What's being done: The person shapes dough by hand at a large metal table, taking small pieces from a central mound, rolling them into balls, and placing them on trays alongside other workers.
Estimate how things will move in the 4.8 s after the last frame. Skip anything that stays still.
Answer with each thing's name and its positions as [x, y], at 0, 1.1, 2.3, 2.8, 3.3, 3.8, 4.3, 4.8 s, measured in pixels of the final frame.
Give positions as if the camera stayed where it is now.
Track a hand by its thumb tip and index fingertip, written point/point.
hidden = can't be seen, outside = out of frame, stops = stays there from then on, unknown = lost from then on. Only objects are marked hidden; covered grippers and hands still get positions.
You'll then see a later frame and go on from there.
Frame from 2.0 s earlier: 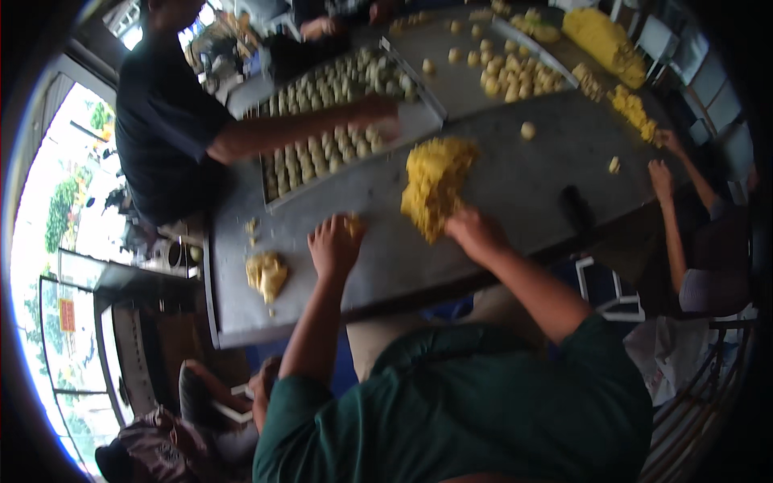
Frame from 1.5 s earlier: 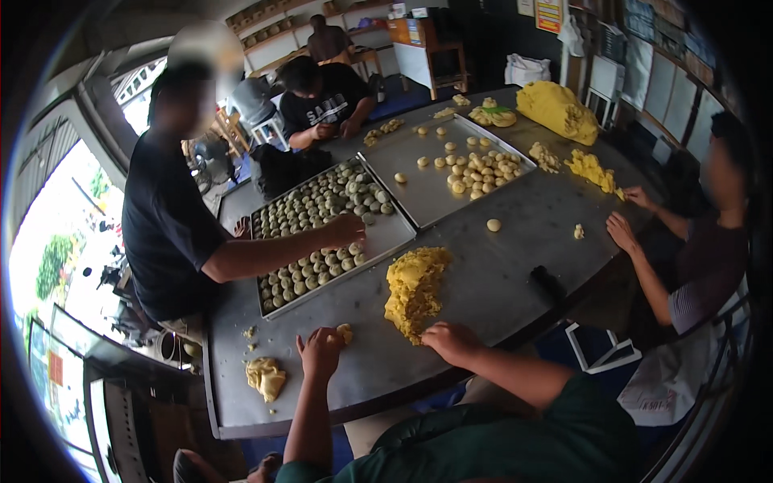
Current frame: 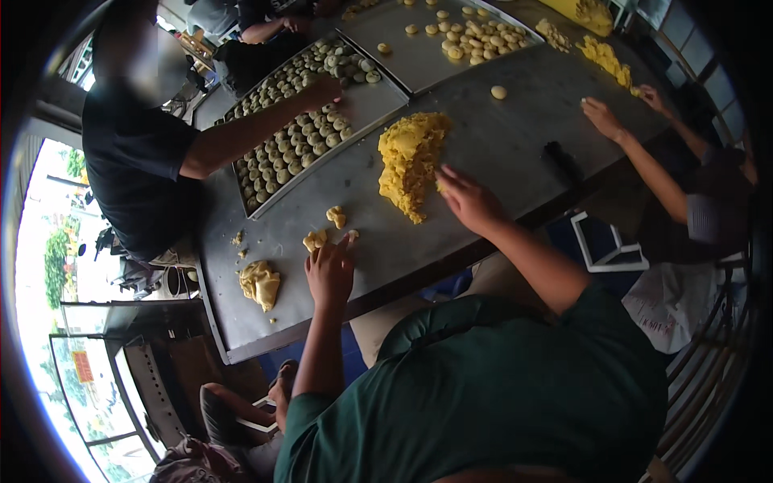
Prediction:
pale dough wrapper: hidden hidden [398, 233] [389, 248] stops
small yellow filling piece: [441, 187] hidden [401, 225] hidden hidden hidden hidden hidden
left hand: [350, 252]/[347, 247] [345, 204]/[339, 209] [375, 234]/[391, 218] [416, 262]/[401, 240] [409, 256]/[394, 237] [408, 246]/[392, 225] [409, 244]/[395, 233] [375, 223]/[360, 190]
right hand: [448, 201]/[439, 188] [473, 190]/[467, 172] [410, 242]/[404, 228] [404, 263]/[395, 252] [404, 259]/[395, 250] [401, 245]/[391, 240] [393, 241]/[390, 192] [390, 227]/[381, 237]

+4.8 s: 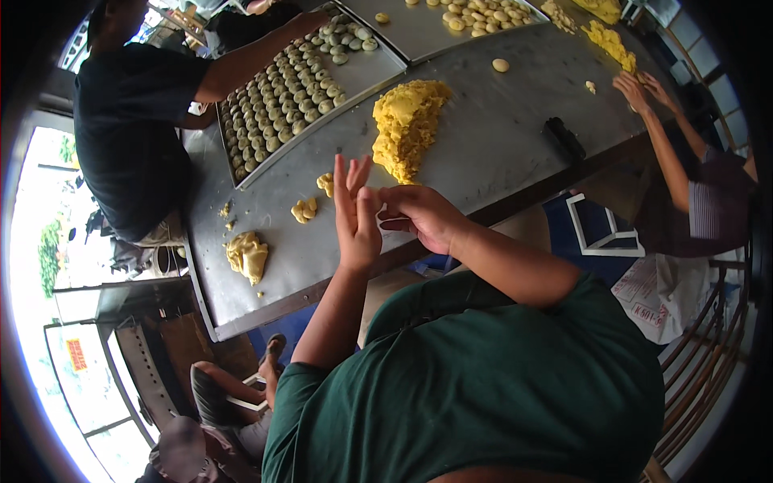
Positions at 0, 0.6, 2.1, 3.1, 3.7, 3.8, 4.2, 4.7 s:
pale dough wrapper: hidden hidden hidden hidden hidden hidden [321, 245] [339, 236]
left hand: [370, 188]/[355, 154] [365, 180]/[334, 168] [353, 217]/[346, 209] [346, 210]/[337, 196] [339, 204]/[340, 196] [336, 213]/[335, 201] [335, 233]/[327, 224] [338, 204]/[333, 205]
right hand: [386, 194]/[375, 204] [386, 220]/[385, 200] [423, 131]/[415, 116] [432, 149]/[428, 139] [434, 146]/[430, 140] [436, 152]/[433, 148] [446, 160]/[439, 151] [453, 167]/[449, 160]

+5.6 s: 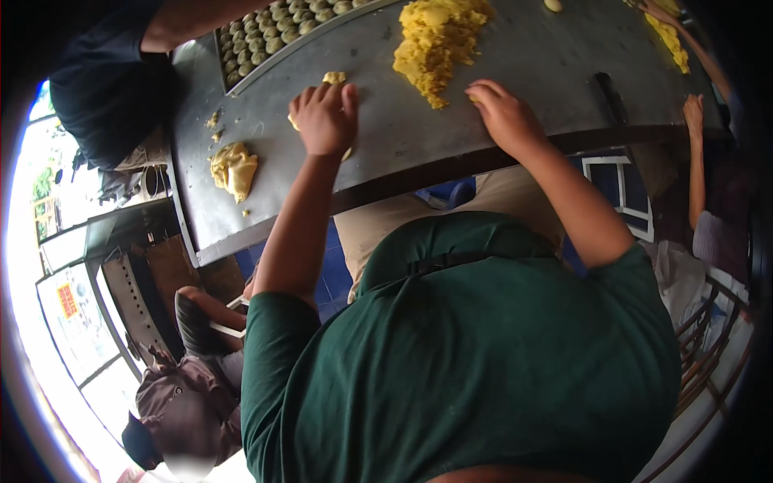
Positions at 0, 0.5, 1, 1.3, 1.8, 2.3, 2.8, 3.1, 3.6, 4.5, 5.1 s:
pale dough wrapper: [347, 153] [347, 153] [332, 152] [414, 104] [395, 138] [389, 115] [410, 108] [408, 97] [420, 82] [443, 51] hidden
small yellow filling piece: [473, 97] [492, 71] [487, 78] [414, 112] hidden hidden hidden hidden hidden hidden hidden
left hand: [352, 89]/[343, 93] [325, 110]/[321, 115] [330, 149]/[325, 146] [368, 117]/[400, 111] [416, 146]/[409, 129] [417, 135]/[397, 106] [416, 136]/[400, 112] [415, 130]/[402, 108] [429, 118]/[415, 98] [380, 68]/[371, 48] [389, 115]/[384, 100]
right hand: [480, 102]/[470, 82] [489, 83]/[488, 59] [487, 92]/[488, 75] [434, 118]/[433, 102] [414, 149]/[406, 135] [406, 125]/[400, 111] [416, 132]/[401, 124] [413, 132]/[403, 115] [416, 105]/[422, 61] [408, 98]/[401, 89] [480, 78]/[484, 61]

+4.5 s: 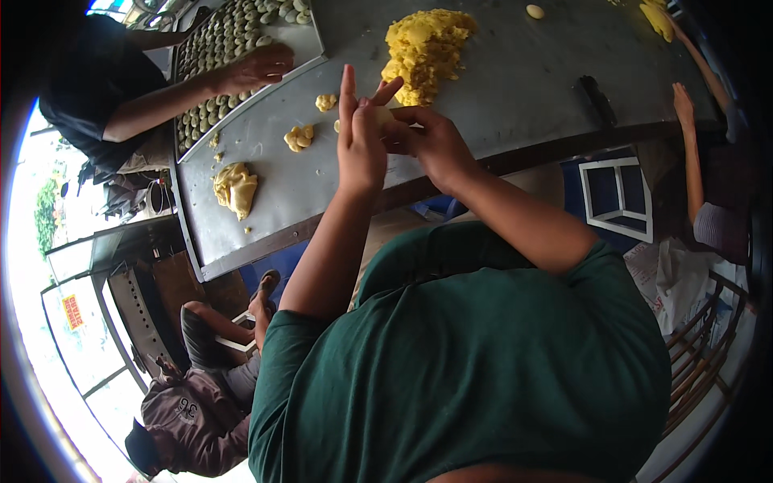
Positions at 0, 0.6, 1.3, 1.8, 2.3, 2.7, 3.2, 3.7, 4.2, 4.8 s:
pale dough wrapper: hidden hidden hidden hidden hidden hidden [317, 164] [349, 149] [349, 157] hidden
left hand: [355, 99]/[348, 74] [373, 138]/[368, 122] [320, 111]/[311, 99] [325, 95]/[320, 93] [333, 146]/[328, 136] [333, 137]/[329, 133] [320, 162]/[313, 153] [356, 152]/[350, 142] [350, 156]/[347, 152] [378, 108]/[369, 109]
right hand: [387, 126]/[381, 115] [465, 92]/[469, 72] [465, 94]/[465, 79] [464, 94]/[464, 84] [444, 100]/[437, 83] [430, 115]/[422, 104] [465, 119]/[455, 107] [475, 94]/[469, 83] [442, 96]/[429, 82] [462, 101]/[449, 85]

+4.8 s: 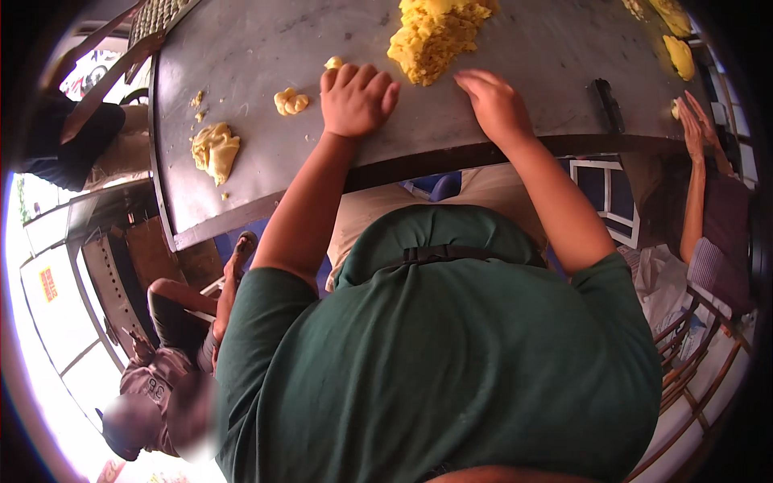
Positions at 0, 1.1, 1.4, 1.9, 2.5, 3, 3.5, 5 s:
pale dough wrapper: hidden [379, 108] [408, 96] [382, 108] hidden hidden hidden hidden
small yellow filling piece: hidden [508, 99] [418, 85] hidden hidden hidden hidden hidden
left hand: [384, 74]/[374, 75] [347, 102]/[372, 101] [389, 96]/[404, 80] [408, 136]/[397, 111] [411, 132]/[398, 109] [411, 119]/[399, 93] [424, 115]/[411, 104] [381, 122]/[359, 77]
right hand: [472, 80]/[460, 63] [508, 100]/[505, 81] [427, 109]/[420, 90] [405, 134]/[394, 120] [402, 133]/[392, 126] [400, 122]/[395, 100] [409, 102]/[395, 33] [464, 75]/[465, 57]

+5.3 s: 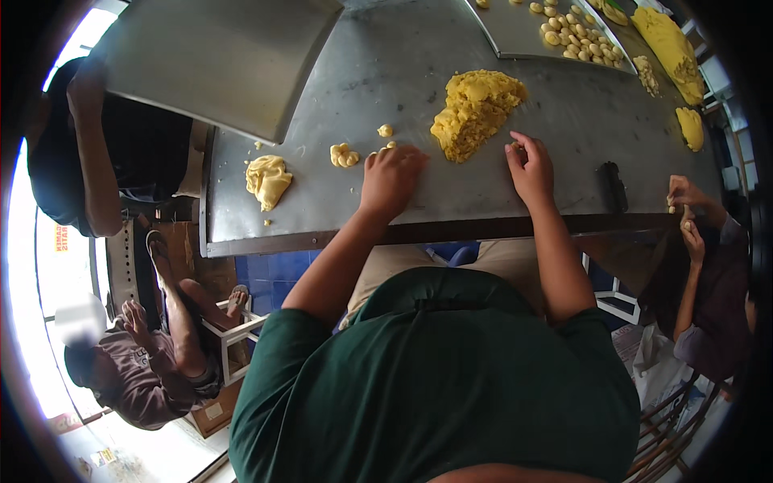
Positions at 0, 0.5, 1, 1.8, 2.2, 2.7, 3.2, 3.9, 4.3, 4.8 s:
large yellow dough mound: [476, 112] [476, 112] [476, 112] [467, 120] [490, 138] [461, 149] [474, 140] [504, 148] [492, 114] [502, 114]
left hand: [426, 178]/[422, 155] [388, 127]/[394, 114] [399, 142]/[388, 119] [395, 179]/[392, 169] [401, 180]/[400, 171] [395, 179]/[393, 168] [393, 176]/[387, 165] [413, 157]/[408, 146] [398, 168]/[391, 152] [398, 158]/[392, 152]
right hand: [509, 147]/[513, 136] [506, 152]/[506, 143] [504, 152]/[504, 146] [468, 79]/[469, 78] [523, 107]/[525, 97] [419, 172]/[435, 132] [427, 135]/[434, 113] [493, 151]/[514, 124] [485, 141]/[507, 108] [497, 161]/[523, 127]

